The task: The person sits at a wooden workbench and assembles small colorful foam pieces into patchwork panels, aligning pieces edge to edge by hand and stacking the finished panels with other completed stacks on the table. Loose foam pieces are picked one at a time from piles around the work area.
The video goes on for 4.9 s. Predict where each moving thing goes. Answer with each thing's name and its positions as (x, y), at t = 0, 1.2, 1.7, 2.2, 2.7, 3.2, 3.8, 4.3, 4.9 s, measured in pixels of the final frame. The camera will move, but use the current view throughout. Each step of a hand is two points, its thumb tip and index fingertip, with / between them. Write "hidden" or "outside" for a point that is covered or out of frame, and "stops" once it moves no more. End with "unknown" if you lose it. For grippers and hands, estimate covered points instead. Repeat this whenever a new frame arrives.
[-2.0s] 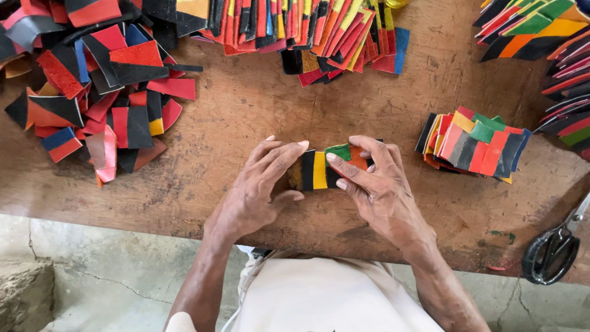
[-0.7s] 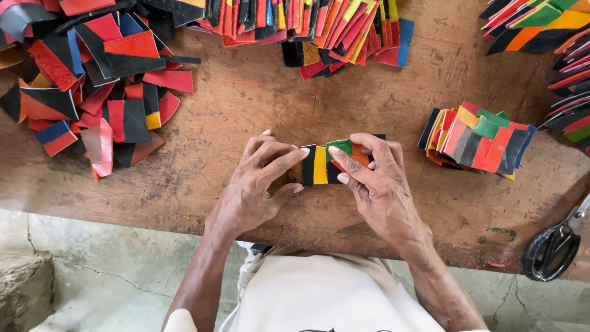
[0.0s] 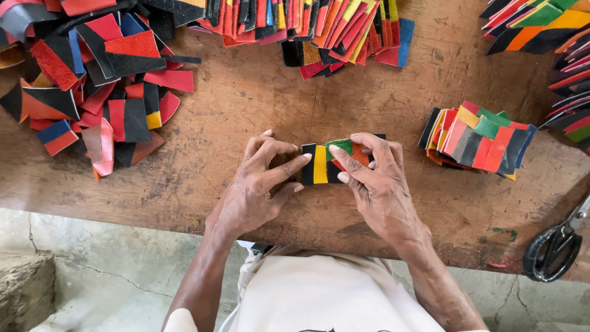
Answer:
black, yellow, green, red and orange patchwork panel: (343, 161) (341, 162) (348, 172) (357, 171) (353, 169) stops
left hand: (298, 190)/(308, 157) (306, 179)/(302, 144) (325, 178)/(325, 158) (339, 160)/(330, 139) (335, 155)/(328, 125) (332, 155)/(324, 125) (332, 155)/(328, 131) (328, 146)/(324, 126) (330, 151)/(324, 130)
right hand: (342, 177)/(330, 150) (339, 180)/(329, 149) (348, 176)/(352, 151) (347, 166)/(352, 151) (342, 160)/(345, 151) stops

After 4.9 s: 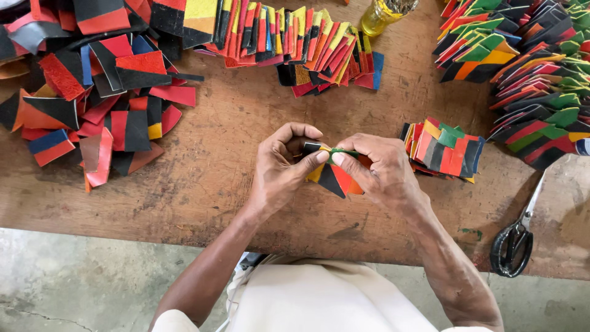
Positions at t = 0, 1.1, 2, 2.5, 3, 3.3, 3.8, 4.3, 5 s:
black, yellow, green, red and orange patchwork panel: (342, 171) (362, 146) (359, 145) (356, 146) (357, 141) (356, 141) (353, 146) (359, 136) (359, 147)
left hand: (325, 153)/(318, 136) (329, 156)/(328, 137) (329, 157)/(331, 142) (327, 157)/(328, 140) (329, 164)/(333, 137) (330, 168)/(333, 146) (330, 165)/(332, 147) (331, 159)/(334, 147) (333, 161)/(339, 146)
right hand: (335, 158)/(337, 151) (347, 164)/(355, 147) (352, 157)/(353, 148) (345, 156)/(349, 149) (347, 162)/(350, 147) (348, 163)/(350, 146) (338, 165)/(345, 152) (348, 159)/(353, 140) (348, 156)/(350, 143)

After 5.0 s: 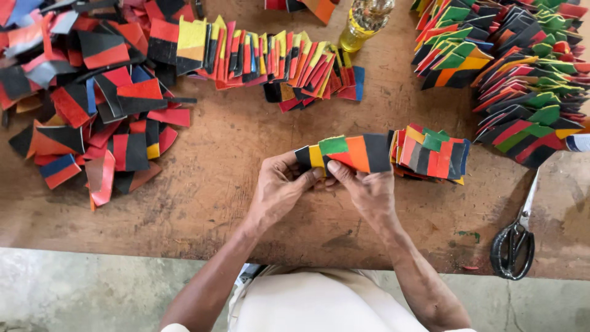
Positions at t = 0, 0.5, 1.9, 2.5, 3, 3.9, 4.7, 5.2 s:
black, yellow, green, red and orange patchwork panel: (344, 155) (360, 183) (437, 152) stops
black, yellow, green and red patchwork panel: hidden hidden hidden hidden hidden (352, 138) (308, 173) (309, 180)
small blue and red foam piece: (352, 84) (352, 84) (366, 82) (370, 93) (388, 79) (371, 174) (359, 197) (369, 185)
left hand: (318, 169)/(324, 155) (361, 173)/(356, 176) (353, 98)/(363, 47) (365, 110)/(372, 57) (380, 94)/(393, 61) (351, 138)/(345, 100) (302, 187)/(313, 172) (315, 204)/(318, 167)
right hand: (332, 163)/(333, 152) (402, 182)/(407, 167) (367, 95)/(373, 43) (375, 97)/(382, 48) (398, 82)/(391, 47) (381, 174)/(384, 173) (359, 198)/(359, 188) (368, 181)/(370, 179)

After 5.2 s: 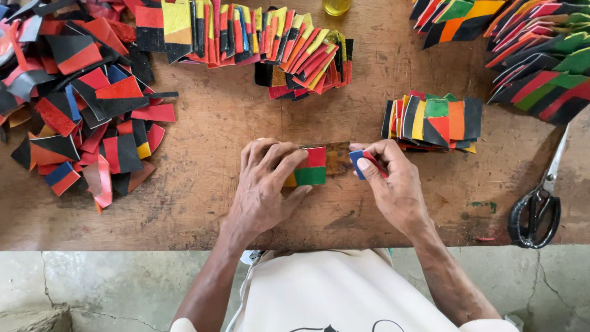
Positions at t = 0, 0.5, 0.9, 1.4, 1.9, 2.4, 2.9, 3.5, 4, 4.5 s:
black, yellow, green and red patchwork panel: (297, 167) (300, 161) (295, 160) (291, 159) (290, 162) (291, 157) (382, 155) (340, 161) (321, 166) (318, 160)
small blue and red foam piece: (366, 164) (363, 163) (366, 162) (346, 161) (338, 156) (327, 201) (332, 199) (277, 177) (254, 190) (260, 180)
left hand: (306, 190)/(304, 153) (313, 187)/(302, 134) (268, 181)/(252, 128) (279, 185)/(269, 138) (279, 187)/(269, 140) (268, 166)/(278, 142) (341, 219)/(325, 184) (274, 184)/(265, 168) (251, 193)/(254, 170) (316, 186)/(315, 154)
right hand: (362, 161)/(365, 159) (367, 161)/(364, 154) (368, 158)/(367, 151) (352, 161)/(352, 146) (343, 156)/(341, 141) (336, 191)/(347, 157) (377, 163)/(399, 119) (365, 158)/(368, 145) (347, 162)/(351, 149) (365, 163)/(369, 137)

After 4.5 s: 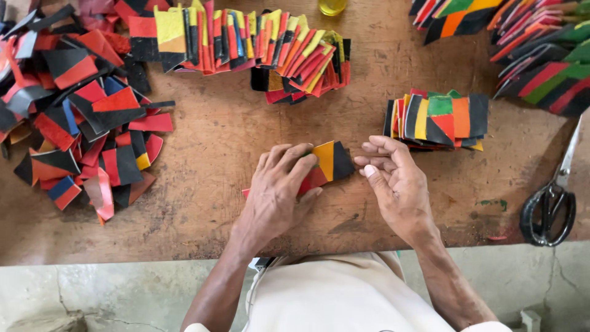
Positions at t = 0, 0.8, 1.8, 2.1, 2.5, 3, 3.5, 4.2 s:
black, yellow, green and red patchwork panel: (318, 166) (328, 164) (321, 165) (317, 166) (311, 168) (307, 169) (304, 171) (302, 171)
small blue and red foam piece: (251, 193) (251, 193) (251, 193) (251, 193) (246, 202) (241, 211) (253, 190) (253, 183)
left hand: (317, 192)/(315, 159) (319, 190)/(323, 157) (319, 188)/(322, 154) (295, 203)/(281, 138) (291, 202)/(284, 147) (250, 218)/(246, 204) (270, 216)/(263, 174) (276, 205)/(250, 156)
right hand: (368, 167)/(371, 140) (373, 169)/(373, 143) (352, 166)/(344, 145) (325, 187)/(318, 154) (311, 187)/(298, 164) (312, 189)/(286, 172) (306, 189)/(284, 172) (300, 189)/(281, 166)

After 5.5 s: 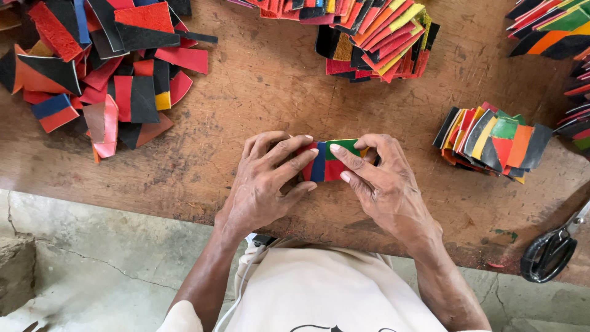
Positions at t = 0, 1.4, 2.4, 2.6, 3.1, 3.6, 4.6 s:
black, yellow, green and red patchwork panel: (353, 160) (380, 174) (386, 180) (387, 177) (388, 177) (386, 177) (380, 157)
small blue and red foam piece: (313, 161) (332, 181) (345, 173) (347, 170) (347, 173) (346, 176) (319, 178)
left hand: (312, 189)/(315, 152) (338, 175)/(328, 152) (343, 168)/(330, 136) (351, 166)/(338, 128) (349, 159)/(338, 122) (353, 158)/(346, 123) (330, 141)/(323, 129)
right hand: (343, 177)/(334, 148) (362, 181)/(365, 157) (365, 176)/(369, 163) (368, 172)/(368, 159) (365, 173)/(367, 157) (366, 170)/(370, 159) (435, 214)/(421, 122)

